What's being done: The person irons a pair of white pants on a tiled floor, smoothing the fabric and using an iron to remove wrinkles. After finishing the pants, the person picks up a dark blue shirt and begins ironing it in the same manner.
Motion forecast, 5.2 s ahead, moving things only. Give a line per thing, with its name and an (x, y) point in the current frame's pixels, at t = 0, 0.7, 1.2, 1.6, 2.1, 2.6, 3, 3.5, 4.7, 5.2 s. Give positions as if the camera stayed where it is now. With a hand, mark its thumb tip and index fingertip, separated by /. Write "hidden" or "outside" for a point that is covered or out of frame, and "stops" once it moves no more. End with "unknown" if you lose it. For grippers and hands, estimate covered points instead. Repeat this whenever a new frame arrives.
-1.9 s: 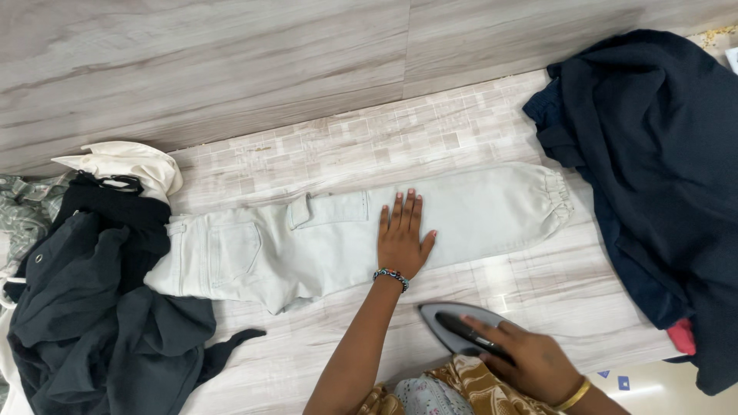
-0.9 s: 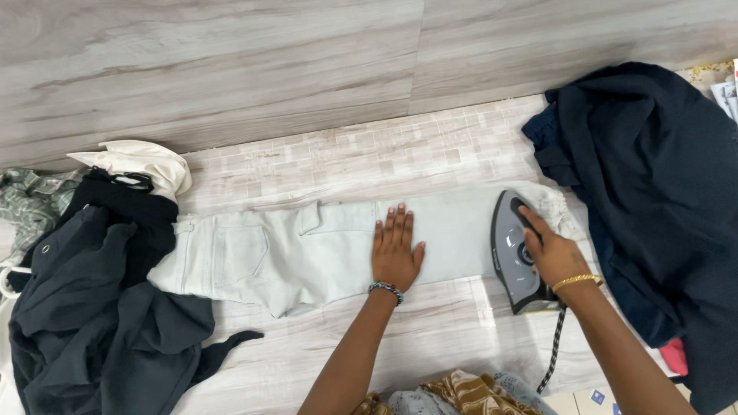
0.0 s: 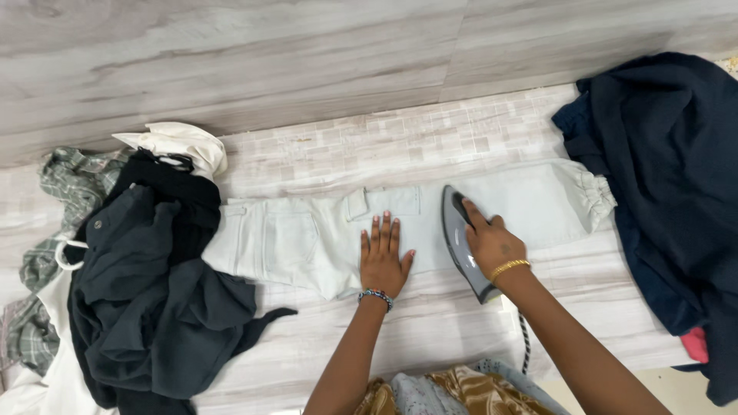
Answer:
white cargo pants: (406, 234) (411, 210) (422, 231) (437, 230) (435, 200) (447, 199) (437, 215) stops
black and grey clothes iron: (470, 244) (396, 230) (487, 236) (508, 224) (415, 236) (447, 254) (381, 231) (363, 273) (413, 331) (414, 341)
left hand: (413, 251)/(395, 219) (359, 244)/(340, 215) (409, 262)/(396, 226) (425, 244)/(423, 224) (371, 241)/(351, 213) (381, 251)/(368, 231) (326, 244)/(310, 218) (300, 246)/(286, 224) (343, 293)/(347, 271) (332, 268)/(339, 251)
right hand: (468, 229)/(470, 201) (387, 218)/(388, 190) (486, 215)/(495, 188) (511, 200)/(524, 177) (394, 227)/(390, 198) (431, 234)/(434, 210) (361, 215)/(361, 188) (338, 255)/(330, 227) (389, 357)/(364, 337) (387, 295)/(394, 254)

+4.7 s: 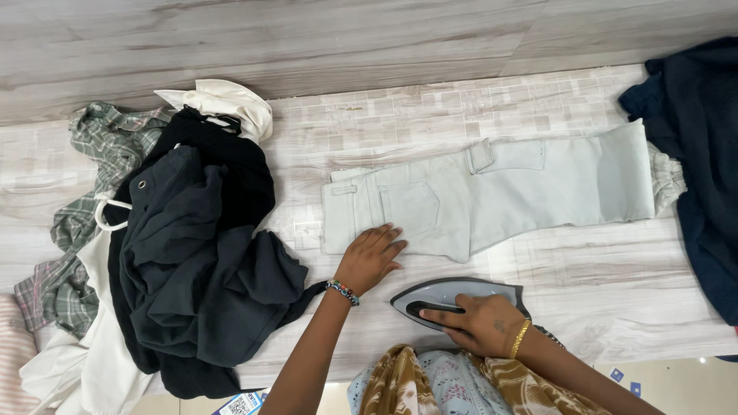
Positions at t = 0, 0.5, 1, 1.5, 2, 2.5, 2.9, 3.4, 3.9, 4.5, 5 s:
white cargo pants: (498, 190) (503, 192) (465, 216) (502, 235) (465, 207) (465, 178) (437, 184) (421, 199) (439, 193) (479, 194) (517, 188)
left hand: (397, 266)/(402, 244) (389, 240)/(398, 223) (345, 216)/(354, 192) (511, 224)/(516, 204) (453, 196)/(443, 199) (451, 171)/(467, 132) (424, 203)/(423, 169) (498, 228)/(489, 171) (508, 218)/(497, 172) (427, 224)/(431, 188) (413, 233)/(404, 197)
right hand: (447, 332)/(422, 311) (449, 271)/(458, 230) (469, 203)/(468, 191) (532, 251)/(540, 230) (578, 218)/(582, 211) (580, 138)/(603, 116) (525, 201)/(536, 197) (520, 189)/(526, 177) (587, 151)/(601, 118) (483, 221)/(488, 180) (458, 316)/(459, 291)

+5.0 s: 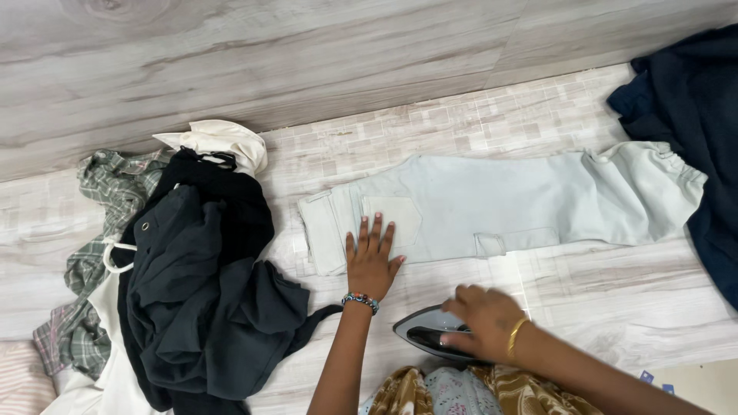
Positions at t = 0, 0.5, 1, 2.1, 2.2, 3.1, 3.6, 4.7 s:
white cargo pants: (502, 205) (494, 207) (493, 209) (471, 208) (470, 220) (459, 224) (456, 229) (448, 240)
black and grey clothes iron: (455, 334) (459, 277) (396, 250) (471, 245) (481, 242) (503, 254) (573, 251) (592, 241)
left hand: (404, 258)/(391, 223) (344, 246)/(315, 244) (333, 252)/(320, 250) (375, 238)/(356, 214) (373, 238)/(354, 214) (435, 236)/(425, 207) (420, 247)/(411, 219) (459, 247)/(444, 215)
right hand: (452, 342)/(452, 314) (442, 266)/(436, 232) (373, 229)/(368, 206) (444, 222)/(439, 201) (461, 222)/(455, 198) (485, 224)/(483, 199) (569, 224)/(575, 199) (591, 210)/(598, 187)

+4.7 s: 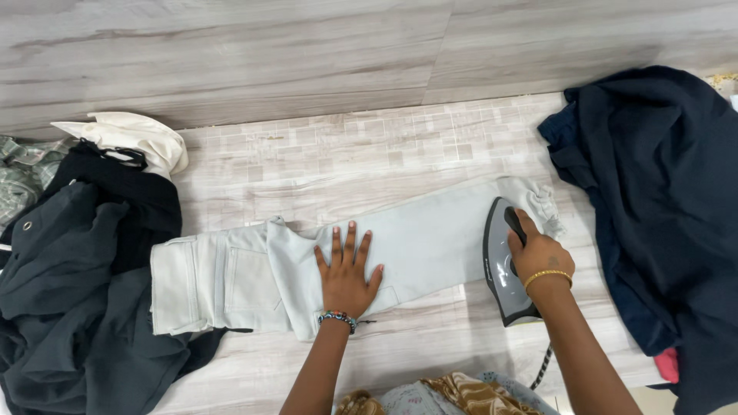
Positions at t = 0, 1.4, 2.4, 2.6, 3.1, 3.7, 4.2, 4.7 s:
white cargo pants: (369, 254) (363, 255) (361, 253) (361, 255) (359, 254) (354, 246) (355, 235) (361, 229)
black and grey clothes iron: (512, 261) (482, 230) (468, 230) (465, 237) (495, 236) (498, 332) (461, 326) (461, 326)
left hand: (379, 262)/(366, 228) (421, 251)/(404, 217) (409, 254)/(398, 218) (410, 252)/(397, 217) (409, 252)/(397, 218) (403, 246)/(393, 211) (370, 205)/(372, 184) (348, 198)/(340, 187)
right hand: (509, 231)/(519, 208) (471, 204)/(471, 178) (453, 214)/(451, 183) (453, 219)/(447, 190) (482, 216)/(486, 187) (474, 322)/(456, 289) (476, 207)/(463, 181) (509, 150)/(507, 147)

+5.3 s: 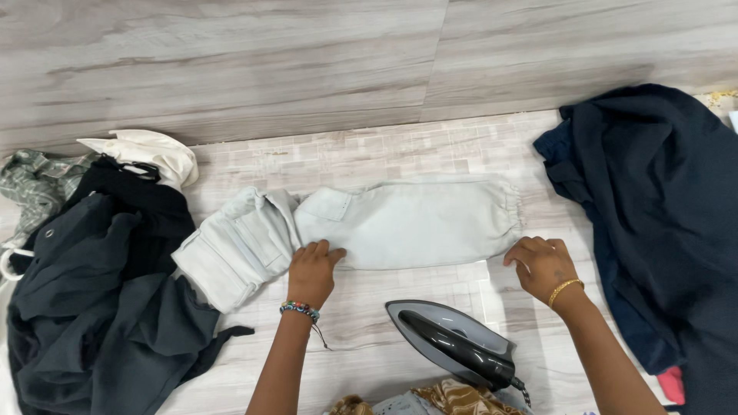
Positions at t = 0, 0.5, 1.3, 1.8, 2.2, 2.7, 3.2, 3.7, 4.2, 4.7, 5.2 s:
white cargo pants: (352, 228) (353, 224) (351, 236) (392, 235) (393, 233) (391, 233) (387, 224) (364, 192) (396, 219) (402, 213) (367, 228)
black and grey clothes iron: (453, 344) (453, 344) (466, 230) (524, 241) (452, 255) (432, 337) (415, 344) (415, 344) (396, 341) (319, 250) (342, 258)
left hand: (326, 261)/(343, 252) (408, 267)/(413, 211) (416, 282)/(399, 221) (457, 274)/(453, 236) (360, 271)/(372, 221) (358, 262)/(374, 228) (312, 234)/(297, 171) (270, 237)/(299, 215) (302, 282)/(269, 240) (314, 281)/(277, 239) (268, 263)/(245, 220)
right hand: (522, 266)/(511, 267) (479, 226)/(509, 199) (461, 208)/(472, 185) (529, 218)/(543, 196) (446, 234)/(449, 208) (424, 357)/(398, 333) (369, 284)/(386, 259) (460, 184)/(450, 179) (406, 361)/(387, 309) (322, 236)/(321, 203) (366, 252)/(371, 216)

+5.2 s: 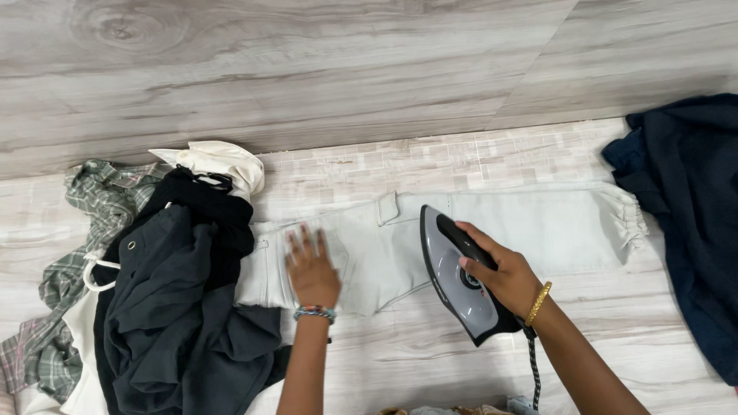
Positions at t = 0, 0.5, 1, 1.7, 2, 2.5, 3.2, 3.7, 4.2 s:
white cargo pants: (438, 236) (431, 235) (443, 236) (435, 240) (437, 236) (439, 231) (388, 232) outside (184, 320)
black and grey clothes iron: (467, 274) (443, 238) (490, 235) (439, 273) (454, 265) (437, 365) (383, 383) stops
left hand: (338, 268)/(318, 225) (400, 287)/(370, 228) (397, 288)/(370, 229) (413, 294)/(394, 250) (403, 292)/(396, 253) (386, 267)/(382, 246) (354, 268)/(342, 238) outside (230, 291)/(221, 257)
right hand: (458, 264)/(459, 227) (445, 232)/(452, 201) (496, 228)/(506, 201) (441, 254)/(442, 222) (463, 243)/(470, 211) (454, 361)/(429, 326) (432, 242)/(407, 212) outside (256, 372)/(258, 363)

